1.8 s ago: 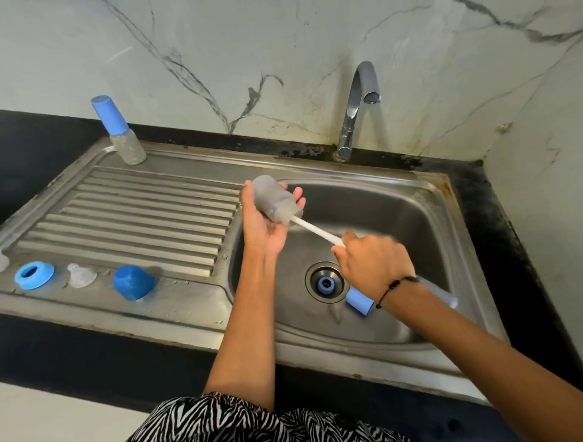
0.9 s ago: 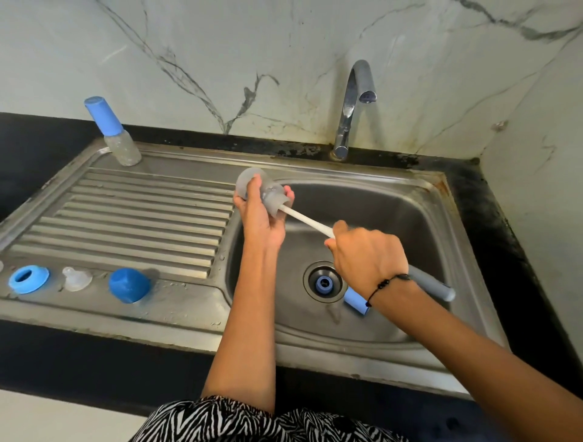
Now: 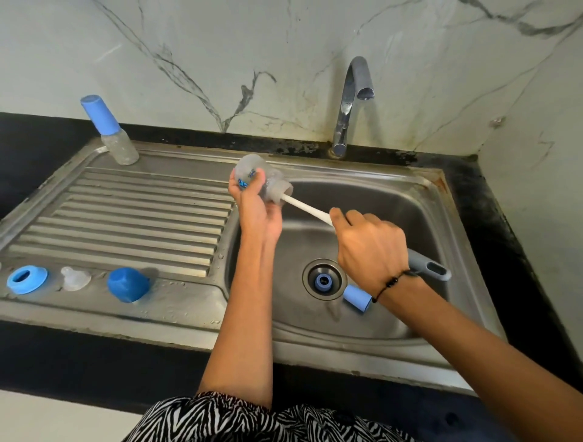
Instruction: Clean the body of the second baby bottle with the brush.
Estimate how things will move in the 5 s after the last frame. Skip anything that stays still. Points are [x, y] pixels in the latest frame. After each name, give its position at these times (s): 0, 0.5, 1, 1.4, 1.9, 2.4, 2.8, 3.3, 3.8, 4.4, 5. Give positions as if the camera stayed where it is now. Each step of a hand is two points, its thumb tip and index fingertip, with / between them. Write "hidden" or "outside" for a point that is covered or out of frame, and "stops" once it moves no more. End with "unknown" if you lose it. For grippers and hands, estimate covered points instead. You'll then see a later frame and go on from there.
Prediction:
clear baby bottle body with blue print: [261, 179] [262, 185] [255, 185] [260, 199] [273, 182] [275, 191] [280, 194] [250, 203] [257, 198] [275, 200] [277, 200]
white and grey bottle brush: [346, 226] [372, 230] [354, 215] [376, 233] [357, 241] [374, 236] [370, 233] [398, 240] [364, 248] [358, 250] [348, 250]
left hand: [267, 173]/[249, 166] [270, 166]/[270, 173] [257, 170]/[262, 170] [260, 175]/[264, 183] [274, 177]/[285, 171] [276, 184]/[282, 189] [279, 186]/[288, 186] [252, 189]/[253, 194] [267, 185]/[260, 191] [286, 191]/[275, 193] [281, 195]/[285, 193]
right hand: [348, 230]/[341, 218] [387, 234]/[376, 224] [363, 220]/[355, 217] [396, 228]/[377, 234] [348, 227]/[352, 249] [391, 234]/[379, 236] [366, 230]/[368, 234] [415, 245]/[400, 238] [360, 246]/[340, 209] [351, 255]/[345, 216] [344, 251]/[338, 210]

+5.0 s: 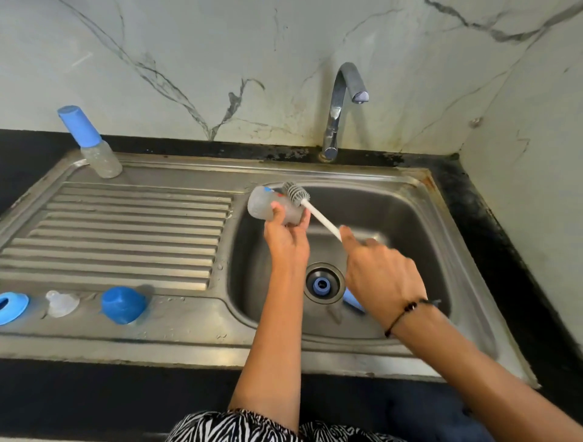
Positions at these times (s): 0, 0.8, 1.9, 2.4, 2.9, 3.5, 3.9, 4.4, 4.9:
clear baby bottle body with blue print: [275, 206] [264, 192] [276, 200] [279, 193] [278, 189] [280, 207] [274, 197] [273, 202] [281, 235]
white and grey bottle brush: [355, 252] [343, 243] [367, 278] [372, 264] [372, 261] [360, 263] [363, 247] [352, 243] [364, 271]
left hand: [280, 201]/[282, 198] [276, 189]/[276, 185] [287, 196]/[288, 194] [297, 191]/[294, 189] [285, 187]/[299, 185] [276, 202]/[312, 189] [281, 188]/[309, 193] [291, 194]/[306, 194] [299, 217]/[304, 228]
right hand: [351, 253]/[342, 212] [347, 246]/[335, 212] [359, 266]/[360, 259] [364, 252]/[366, 252] [361, 246]/[366, 249] [350, 246]/[355, 256] [352, 240]/[351, 231] [336, 234]/[337, 243] [360, 281]/[358, 283]

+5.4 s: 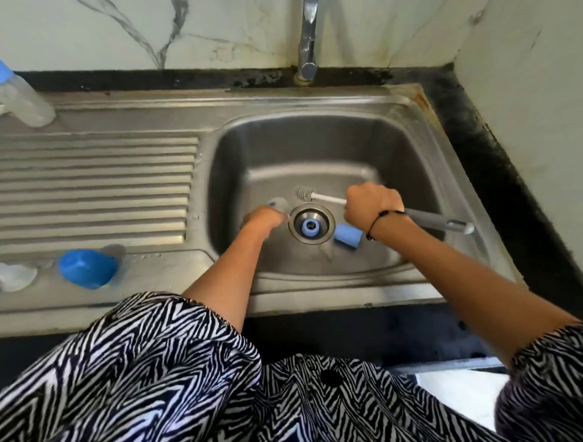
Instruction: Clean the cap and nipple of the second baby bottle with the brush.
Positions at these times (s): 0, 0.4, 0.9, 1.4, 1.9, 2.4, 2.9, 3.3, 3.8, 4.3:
clear baby bottle body with blue print: [277, 208] hidden hidden hidden [306, 247] stops
white and grey bottle brush: [372, 207] [371, 211] [382, 218] [388, 217] [390, 212] [366, 188] [344, 167] [343, 173] [358, 174] [344, 187]
small blue bottle screw ring: [311, 227] [311, 227] [311, 227] [303, 210] [294, 190] [283, 167] [277, 125] [263, 140] [287, 128] [269, 147]
left hand: [291, 214]/[276, 216] [282, 240]/[272, 237] [304, 218]/[300, 210] [317, 213]/[314, 211] [315, 207]/[308, 207] [282, 155]/[286, 157] [266, 111]/[293, 119] [219, 131]/[251, 115] [258, 116]/[291, 118] [251, 139]/[272, 125]
right hand: [354, 201]/[354, 199] [352, 203]/[352, 204] [361, 211]/[362, 212] [372, 209]/[371, 211] [373, 202]/[374, 207] [343, 179]/[347, 191] [323, 150]/[335, 165] [317, 156]/[337, 184] [333, 154]/[349, 181] [319, 170]/[334, 188]

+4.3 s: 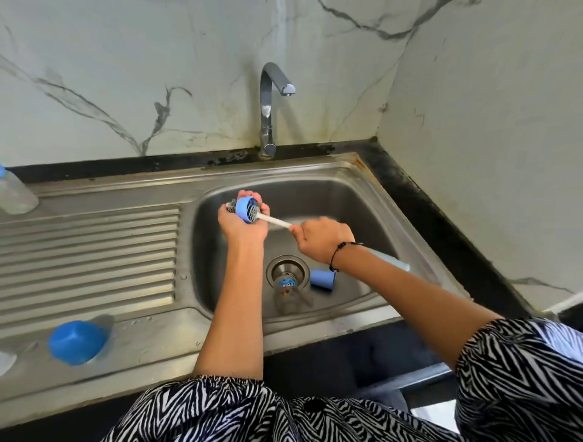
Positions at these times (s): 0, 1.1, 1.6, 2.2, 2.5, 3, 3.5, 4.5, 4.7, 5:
white and grey bottle brush: [312, 233] [301, 247] [303, 223] [311, 229] [309, 246] [320, 241] [320, 220] [337, 213] [324, 218] [319, 224]
small blue bottle screw ring: [246, 209] [236, 222] [245, 195] [252, 206] [243, 219] [239, 221] [260, 212] [271, 205] [260, 204] [258, 203]
left hand: [230, 204]/[248, 192] [214, 208]/[240, 199] [221, 191]/[240, 192] [231, 195]/[243, 196] [233, 199]/[241, 198] [230, 213]/[241, 215] [250, 206]/[257, 206] [258, 199]/[271, 202] [247, 198]/[258, 202] [247, 198]/[257, 201]
right hand: [289, 222]/[304, 236] [280, 233]/[302, 254] [282, 209]/[295, 227] [288, 217]/[301, 229] [283, 231]/[297, 245] [292, 226]/[302, 231] [298, 210]/[294, 215] [314, 202]/[310, 208] [308, 208]/[301, 209] [314, 227]/[312, 230]

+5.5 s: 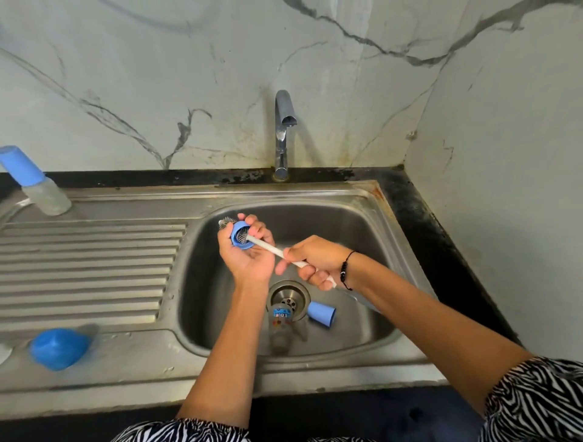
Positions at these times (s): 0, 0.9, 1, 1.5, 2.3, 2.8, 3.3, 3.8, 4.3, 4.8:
white and grey bottle brush: [303, 266] [310, 280] [310, 279] [303, 270] [315, 280] [329, 298] [330, 297] [341, 295] [346, 298] [332, 280]
small blue bottle screw ring: [242, 235] [249, 243] [251, 241] [233, 230] [243, 249] [257, 293] [260, 310] stops
clear silicone bottle nipple: [300, 332] [300, 332] [300, 332] [300, 332] [300, 332] [300, 332] [300, 332] [288, 311] [277, 290] [265, 268]
left hand: [238, 217]/[246, 215] [237, 229]/[248, 239] [237, 224]/[250, 236] [227, 217]/[237, 223] [238, 231]/[241, 245] [267, 276]/[258, 293] [267, 297]/[246, 292] [307, 315]/[310, 316] [307, 312]/[307, 306] [267, 270]/[270, 266]
right hand: [285, 253]/[278, 274] [293, 268]/[279, 247] [290, 263]/[279, 246] [285, 259]/[273, 246] [295, 272]/[288, 263] [310, 288]/[305, 290] [313, 284]/[309, 288] [324, 285]/[318, 284] [330, 287]/[324, 287] [318, 270]/[307, 266]

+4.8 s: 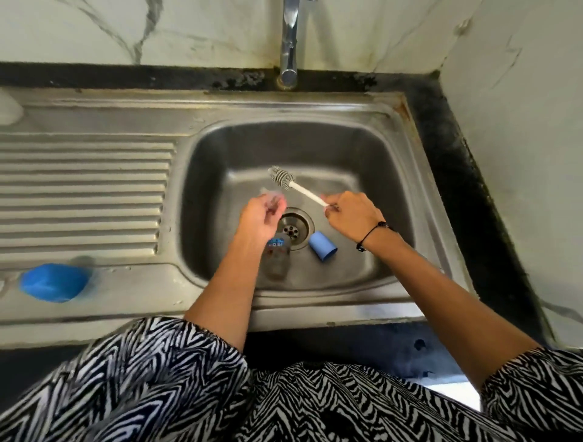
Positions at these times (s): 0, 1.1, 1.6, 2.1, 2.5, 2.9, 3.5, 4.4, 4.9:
white and grey bottle brush: [346, 215] [339, 192] [348, 188] [318, 207] [334, 195] [318, 217] [325, 205] stops
clear silicone bottle nipple: [270, 198] [240, 162] [239, 167] [222, 141] [229, 167] [218, 145] [232, 149] [244, 157] [238, 147]
left hand: [273, 200]/[277, 196] [246, 146]/[254, 146] [260, 151]/[267, 164] [243, 135]/[244, 135] [249, 149]/[257, 157] [240, 140]/[242, 144] [252, 144]/[251, 141] [243, 143]/[251, 146] [240, 126]/[250, 135]
right hand: [332, 205]/[319, 199] [311, 183]/[302, 179] [326, 186]/[315, 172] [301, 193]/[279, 204] [306, 188]/[297, 168] [302, 205]/[281, 213] [309, 192]/[296, 204] [311, 190]/[304, 202] [309, 194]/[292, 204]

